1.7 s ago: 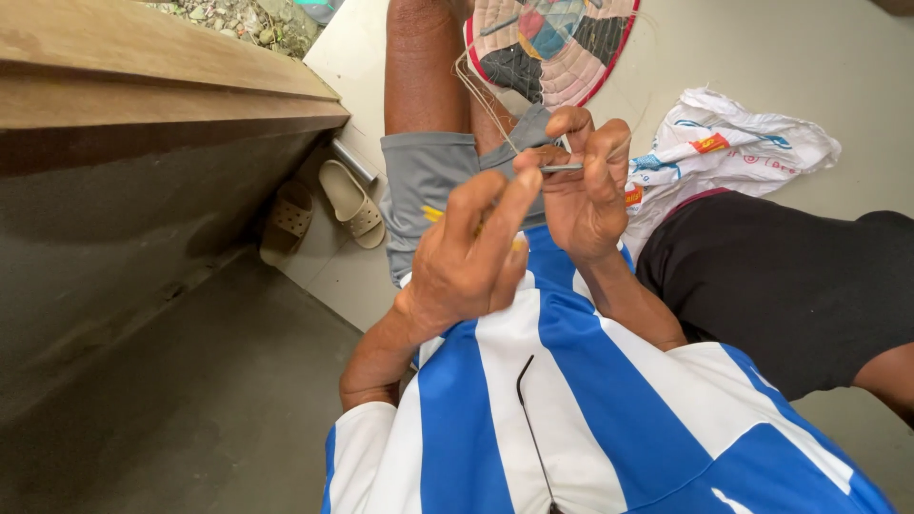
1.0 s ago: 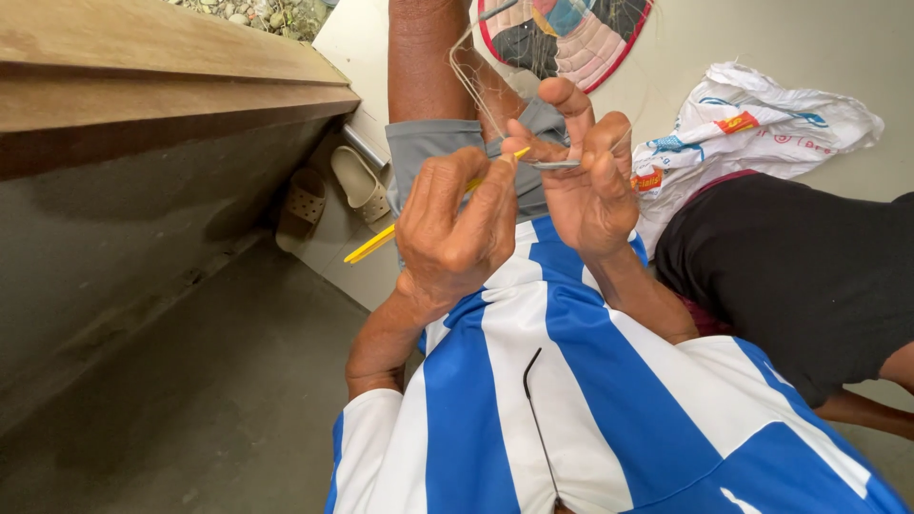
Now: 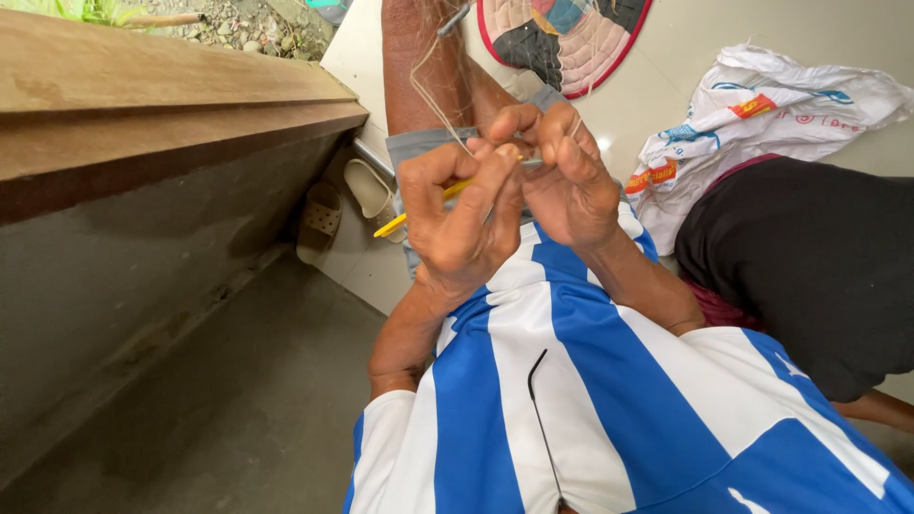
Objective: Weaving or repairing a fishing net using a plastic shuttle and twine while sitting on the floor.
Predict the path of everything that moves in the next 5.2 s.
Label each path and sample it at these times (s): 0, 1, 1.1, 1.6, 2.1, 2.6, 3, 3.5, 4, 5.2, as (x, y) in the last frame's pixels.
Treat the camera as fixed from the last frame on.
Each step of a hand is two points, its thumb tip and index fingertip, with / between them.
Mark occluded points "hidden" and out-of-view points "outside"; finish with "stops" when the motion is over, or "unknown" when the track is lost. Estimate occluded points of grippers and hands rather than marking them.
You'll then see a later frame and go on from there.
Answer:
yellow plastic netting shuttle: (450, 193) (549, 211) (567, 219) (595, 273) (405, 217) (364, 208) (446, 226) (442, 257) (420, 239) (447, 218)
fishing net with cord and metal weights: (500, 146) (493, 138) (494, 145) (494, 154) (495, 160) (490, 168) (488, 175) (486, 173) (483, 175) (497, 161)
left hand: (510, 158)/(517, 147) (668, 297)/(657, 318) (686, 325)/(683, 342) (734, 356)/(750, 361) (525, 212)/(557, 235) (457, 187)/(479, 184) (494, 237)/(527, 225) (456, 309)/(427, 306) (413, 264)/(382, 261) (483, 224)/(496, 186)
right hand: (569, 148)/(556, 157) (539, 171)/(566, 150) (537, 181)/(568, 152) (533, 200)/(562, 154) (535, 162)/(549, 157) (525, 176)/(552, 171) (529, 172)/(554, 173) (524, 188)/(549, 165) (492, 208)/(540, 173) (498, 215)/(545, 174)

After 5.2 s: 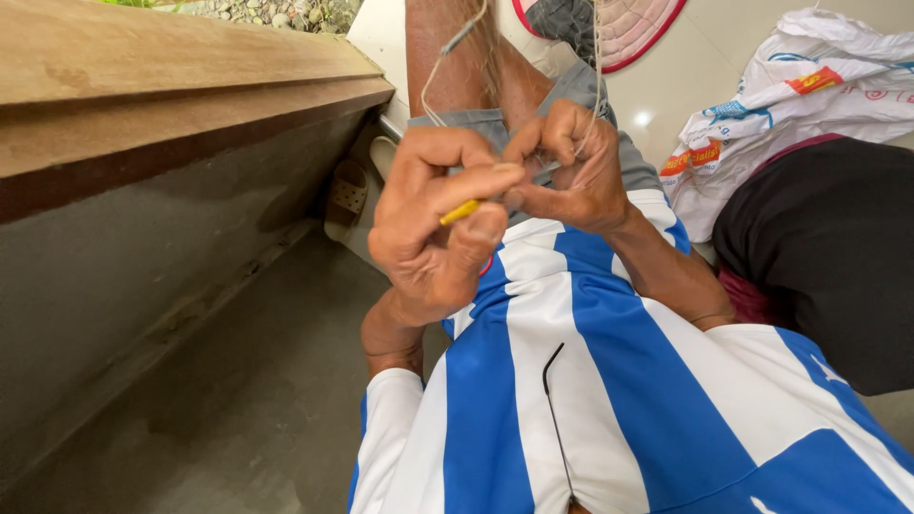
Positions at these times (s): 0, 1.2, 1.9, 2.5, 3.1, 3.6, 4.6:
yellow plastic netting shuttle: (457, 213) (424, 243) (470, 269) (470, 266) (488, 274) (523, 299) (445, 211)
fishing net with cord and metal weights: (514, 148) (515, 153) (522, 150) (535, 151) (538, 135) (533, 145) (539, 156)
left hand: (495, 220)/(510, 179) (486, 244)/(503, 235) (520, 266)/(532, 253) (504, 281)/(528, 264) (533, 275)/(546, 263) (585, 302)/(602, 288) (501, 218)/(507, 148)
right hand: (516, 203)/(567, 161) (566, 154)/(582, 152) (575, 151)/(578, 145) (592, 139)/(588, 138) (544, 171)/(601, 152) (543, 211)/(603, 161) (588, 172)/(607, 162)

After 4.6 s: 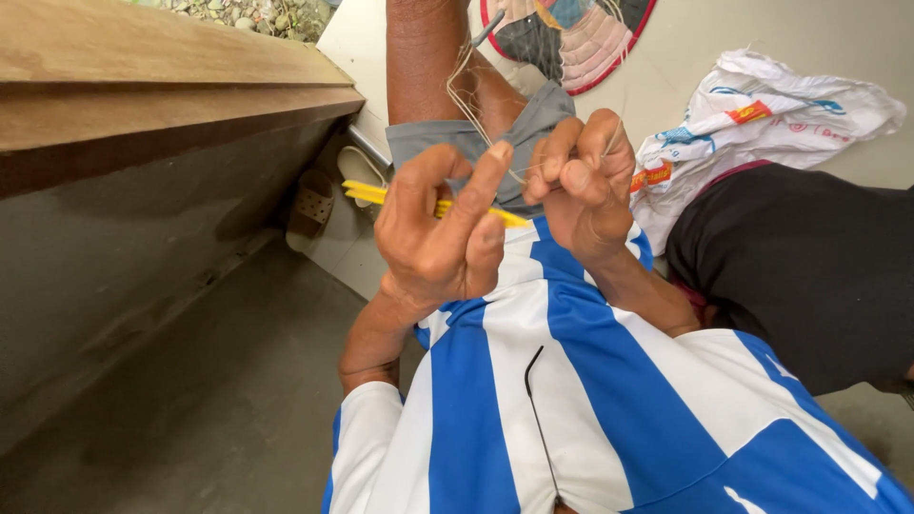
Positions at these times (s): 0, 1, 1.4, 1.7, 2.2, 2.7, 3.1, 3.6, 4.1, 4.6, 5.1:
yellow plastic netting shuttle: (437, 206) (490, 177) (490, 177) (520, 165) (554, 6) (532, 239) (376, 181) (394, 221) (394, 284) (474, 271) (449, 296)
fishing net with cord and metal weights: (526, 157) (520, 124) (517, 122) (506, 115) (596, 116) (552, 106) (549, 142) (560, 148) (557, 150) (539, 145) (534, 130)
left hand: (493, 213)/(499, 145) (531, 193)/(554, 159) (550, 185)/(562, 176) (547, 179)/(548, 156) (563, 60)/(543, 16) (540, 229)/(528, 200) (451, 145)/(465, 125) (466, 215)/(463, 207) (459, 304)/(473, 295) (534, 273)/(551, 264) (498, 310)/(518, 306)
right hand: (573, 173)/(590, 165) (543, 166)/(564, 161) (536, 182)/(550, 158) (527, 187)/(548, 153) (557, 126)/(585, 124) (595, 149)/(622, 132) (599, 161)/(626, 143) (618, 167)/(640, 148) (599, 172)/(630, 150) (566, 185)/(579, 165) (546, 157)/(563, 148)

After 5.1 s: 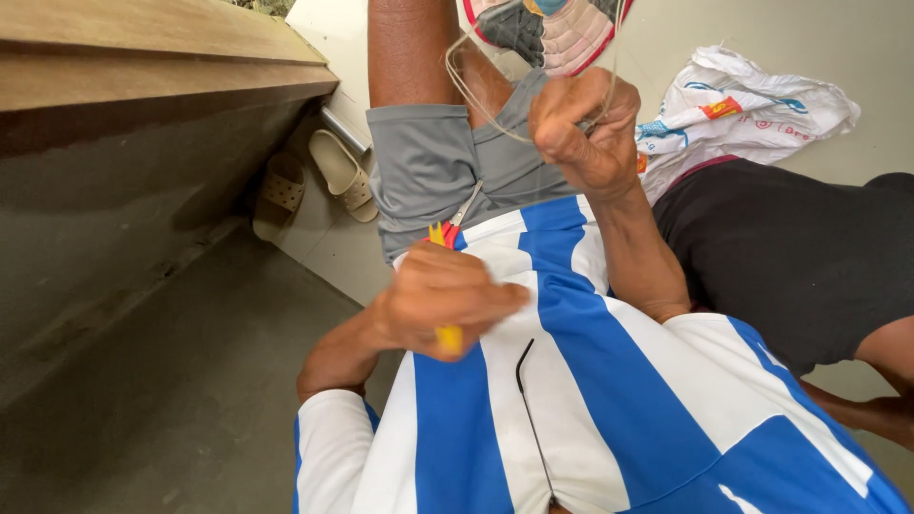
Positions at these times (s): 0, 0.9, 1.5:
yellow plastic netting shuttle: (443, 288) (455, 265) (480, 235)
fishing net with cord and metal weights: (531, 117) (525, 83) (499, 62)
left hand: (492, 303)/(514, 299) (510, 259)/(526, 249) (545, 223)/(552, 189)
right hand: (544, 145)/(560, 136) (577, 104)/(578, 52) (497, 141)/(503, 136)

